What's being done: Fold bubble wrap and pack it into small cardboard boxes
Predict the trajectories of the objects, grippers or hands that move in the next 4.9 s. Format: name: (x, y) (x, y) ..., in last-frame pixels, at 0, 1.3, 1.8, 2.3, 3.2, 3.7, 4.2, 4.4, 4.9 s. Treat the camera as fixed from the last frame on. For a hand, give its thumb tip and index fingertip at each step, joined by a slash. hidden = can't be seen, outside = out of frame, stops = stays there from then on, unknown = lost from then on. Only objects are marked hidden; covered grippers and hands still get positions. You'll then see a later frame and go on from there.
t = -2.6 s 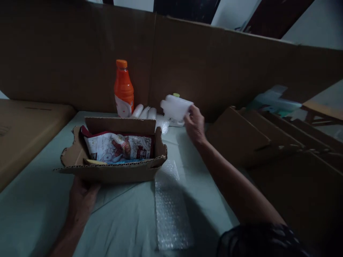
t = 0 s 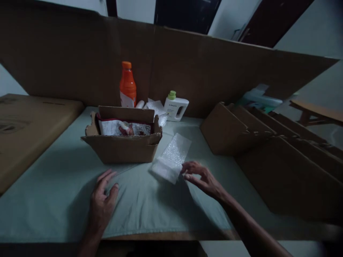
small cardboard box with snack packets: (125, 137) (125, 137) (125, 137) (151, 121) (151, 122) (152, 125) stops
flat bubble wrap strip: (171, 157) (171, 176) (167, 201) (167, 201) (167, 201) (167, 201) (161, 224) (161, 232) (159, 209)
left hand: (115, 183)/(115, 174) (130, 172)/(129, 158) (121, 147)/(110, 133) (130, 143)/(123, 128) (136, 141)/(127, 127) (134, 170)/(131, 153) (147, 191)/(148, 171) (142, 191)/(148, 176) (147, 223)/(154, 208)
right hand: (184, 170)/(184, 174) (167, 199)/(158, 199) (169, 154)/(170, 142) (167, 136)/(167, 131) (163, 135)/(164, 129) (170, 164)/(167, 155) (162, 238)/(160, 238) (164, 245)/(160, 243) (161, 200)/(160, 182)

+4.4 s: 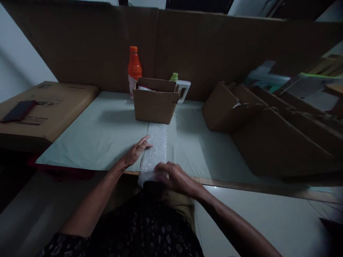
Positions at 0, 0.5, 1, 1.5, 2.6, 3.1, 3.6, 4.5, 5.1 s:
small cardboard box with snack packets: (155, 102) (155, 102) (155, 102) (155, 102) (155, 102) (155, 102) (153, 114) (147, 119) (169, 107)
flat bubble wrap strip: (154, 153) (155, 148) (157, 149) (156, 145) (150, 148) (169, 145) (207, 99) (140, 120) (163, 110)
left hand: (145, 142)/(151, 138) (148, 168)/(154, 159) (147, 159)/(150, 155) (148, 157)/(153, 153) (151, 151)/(152, 150) (152, 111)/(151, 96) (135, 116)/(142, 117) (119, 138)/(107, 120) (151, 128)/(141, 113)
right hand: (158, 176)/(156, 175) (160, 156)/(160, 144) (163, 164)/(161, 156) (162, 161)/(161, 155) (158, 155)/(157, 150) (171, 146)/(170, 151) (203, 112)/(204, 108) (186, 108)/(187, 104) (179, 124)/(181, 123)

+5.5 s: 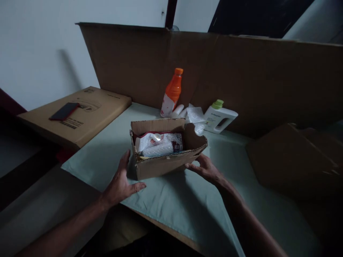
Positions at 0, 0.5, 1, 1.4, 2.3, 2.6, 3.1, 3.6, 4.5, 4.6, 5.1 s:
small cardboard box with snack packets: (163, 150) (149, 133) (103, 92) (112, 90) stops
small cardboard box with white carton: (284, 157) (284, 157) (284, 157) (284, 157) (284, 157) (295, 164) (221, 174) (192, 165) (169, 141) stops
flat bubble wrap strip: (158, 150) (146, 136) hidden hidden hidden hidden hidden hidden hidden hidden hidden
long bubble wrap strip: hidden hidden (195, 116) (195, 116) (195, 116) (195, 116) (195, 116) (195, 116) (212, 110) (226, 117) (306, 163)
left hand: (144, 183)/(129, 151) (136, 158)/(118, 132) (106, 110)/(82, 96) (115, 102)/(97, 92) unknown
right hand: (184, 165)/(183, 156) (163, 144)/(166, 136) (133, 142)/(130, 132) (133, 144)/(130, 138) (158, 158)/(160, 149) (309, 155)/(317, 160) (295, 215)/(272, 203) (220, 196)/(212, 181) (209, 122)/(211, 113) (223, 130)/(230, 120) (285, 188)/(289, 172)

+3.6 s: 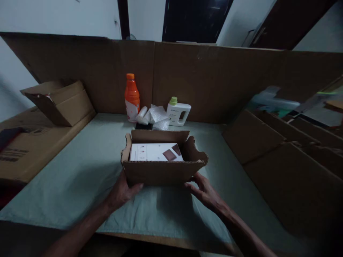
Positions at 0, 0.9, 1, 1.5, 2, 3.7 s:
small cardboard box with white carton: (161, 160) (139, 142) (139, 141) (139, 140) (141, 140) (112, 133)
long bubble wrap strip: (159, 114) (170, 106) (180, 110) (230, 135) (169, 189) (171, 188)
left hand: (141, 181)/(135, 161) (126, 153)/(123, 144) (126, 152)/(122, 144) (126, 153)/(123, 145) (123, 158)/(118, 146) (102, 152)/(100, 149)
right hand: (182, 182)/(177, 170) (168, 117)/(168, 109) (178, 122)/(182, 112) (219, 158)/(217, 145) (176, 190)/(167, 182) (205, 152)/(205, 146)

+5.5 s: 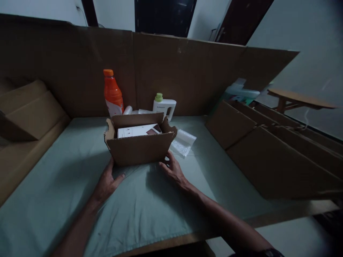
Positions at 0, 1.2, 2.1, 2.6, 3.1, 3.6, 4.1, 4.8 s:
small cardboard box with white carton: (139, 141) (141, 145) (144, 128) (145, 125) (145, 125) (144, 123) (143, 127) (143, 127)
long bubble wrap strip: hidden (148, 212) (140, 219) (144, 216) (145, 202) (145, 202) (146, 201) (150, 202)
right hand: (161, 162)/(162, 148) (162, 166)/(160, 164) (160, 139)/(159, 135) (153, 189)/(151, 190) (164, 144)/(162, 143) (160, 136)/(160, 131) (147, 168)/(143, 158) (169, 228)/(163, 218)

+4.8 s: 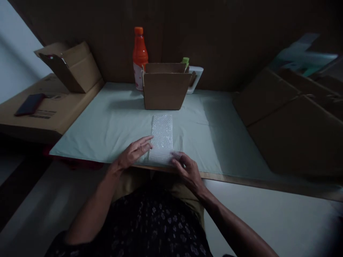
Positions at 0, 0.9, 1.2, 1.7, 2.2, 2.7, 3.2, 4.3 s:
long bubble wrap strip: (161, 140) (160, 143) (159, 139) (160, 140) (159, 142) (157, 144) (153, 146) (183, 143)
left hand: (150, 145)/(155, 138) (152, 160)/(155, 152) (152, 153)/(153, 147) (154, 151)/(157, 145) (153, 150)/(155, 143) (154, 147)/(156, 139) (150, 148)/(142, 140) (163, 79)/(163, 80)
right hand: (172, 159)/(169, 154) (172, 158)/(166, 155) (168, 162)/(161, 157) (167, 158)/(164, 148) (169, 156)/(167, 146) (167, 154)/(165, 144) (161, 149)/(158, 145) (188, 142)/(185, 143)

